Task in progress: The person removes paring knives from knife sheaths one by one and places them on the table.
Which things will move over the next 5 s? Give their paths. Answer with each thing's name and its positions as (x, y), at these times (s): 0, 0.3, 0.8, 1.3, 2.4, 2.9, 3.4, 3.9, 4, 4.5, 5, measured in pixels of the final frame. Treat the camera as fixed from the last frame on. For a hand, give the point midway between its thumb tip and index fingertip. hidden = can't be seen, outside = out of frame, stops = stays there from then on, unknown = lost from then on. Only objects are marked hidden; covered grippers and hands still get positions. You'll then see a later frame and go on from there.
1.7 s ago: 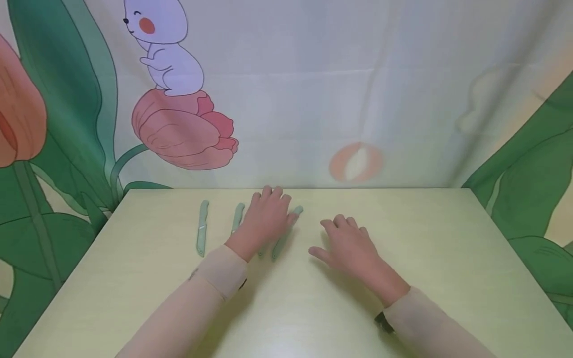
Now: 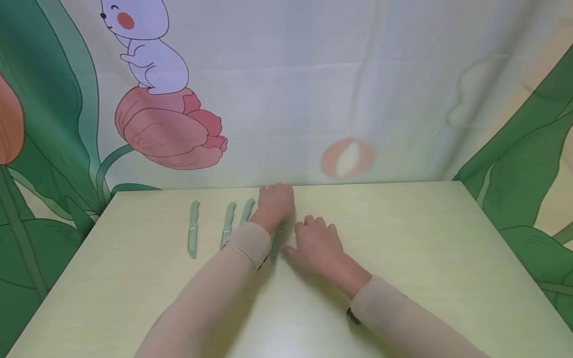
paring knife with green handle and white blade: (281, 226) (284, 225) (286, 226) (290, 226) (296, 213) (302, 213) (305, 216) (304, 222) (304, 223) (305, 226) (306, 227)
green plastic knife sheath: (276, 248) (281, 247) (286, 247) (293, 246) (311, 229) (321, 223) (324, 221) (324, 225) stops
left hand: (282, 202) (282, 201) (280, 203) (278, 202) (270, 194) (269, 197) (269, 205) (269, 213) (269, 215) (270, 219) (270, 221)
right hand: (286, 235) (283, 238) (282, 244) (292, 244) (311, 231) (317, 223) (322, 220) (321, 222) stops

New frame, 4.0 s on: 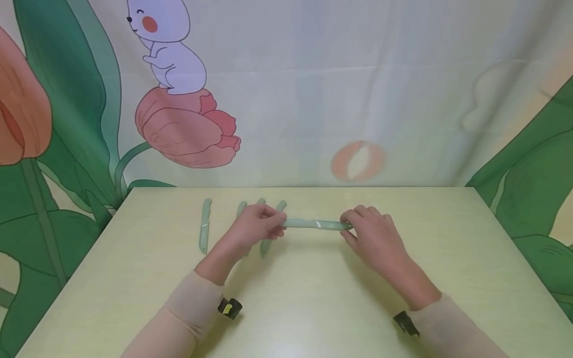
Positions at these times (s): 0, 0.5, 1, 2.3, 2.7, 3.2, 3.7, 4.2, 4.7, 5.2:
left hand: (279, 214) (280, 219) (280, 221) (290, 215) (299, 220) (302, 223) stops
right hand: (331, 224) (333, 224) (334, 225) (335, 225) (335, 225) (335, 224) (334, 226) (325, 222) (317, 224) (317, 226)

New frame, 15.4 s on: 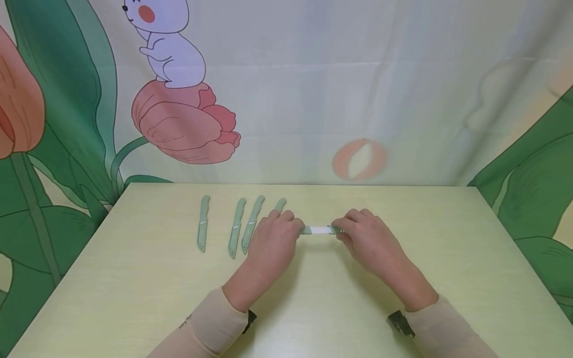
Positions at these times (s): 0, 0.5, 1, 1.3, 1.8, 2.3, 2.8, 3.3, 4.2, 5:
paring knife with green handle and white blade: (308, 230) (307, 230) (306, 228) (305, 229) (303, 229) (301, 227) (300, 225) (308, 221) (354, 216) (386, 233)
green plastic knife sheath: (346, 230) (347, 230) (347, 229) (348, 229) (349, 228) (351, 226) (353, 224) (366, 221) (408, 219) (415, 231)
left hand: (291, 226) (291, 225) (288, 225) (287, 224) (285, 223) (283, 223) (283, 221) (290, 219) (330, 221) (361, 235)
right hand: (325, 227) (327, 226) (327, 225) (327, 226) (329, 225) (332, 224) (335, 221) (349, 217) (386, 212) (393, 223)

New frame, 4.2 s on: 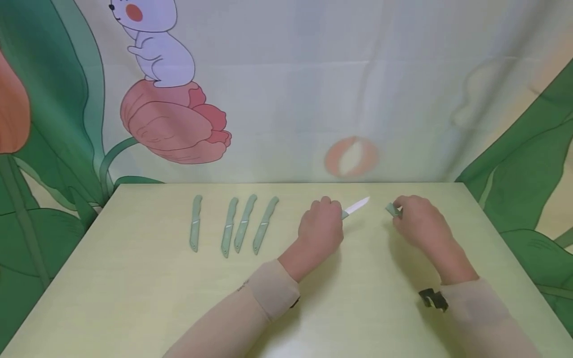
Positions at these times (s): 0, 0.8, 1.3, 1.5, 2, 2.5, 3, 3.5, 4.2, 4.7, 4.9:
paring knife with green handle and white blade: (345, 213) (377, 229) (377, 237) (377, 238) (377, 241) (377, 242) (377, 241) (377, 240) (375, 244) stops
green plastic knife sheath: (397, 215) (404, 227) (398, 239) (397, 240) (395, 241) (393, 243) (392, 243) (393, 242) (391, 248) stops
left hand: (322, 219) (353, 232) (356, 234) (356, 233) (358, 233) (360, 234) (360, 233) (358, 233) (340, 225) (317, 220) (307, 216)
right hand: (376, 209) (384, 220) (379, 231) (377, 232) (376, 233) (373, 234) (373, 233) (373, 230) (359, 215) (339, 216) (332, 218)

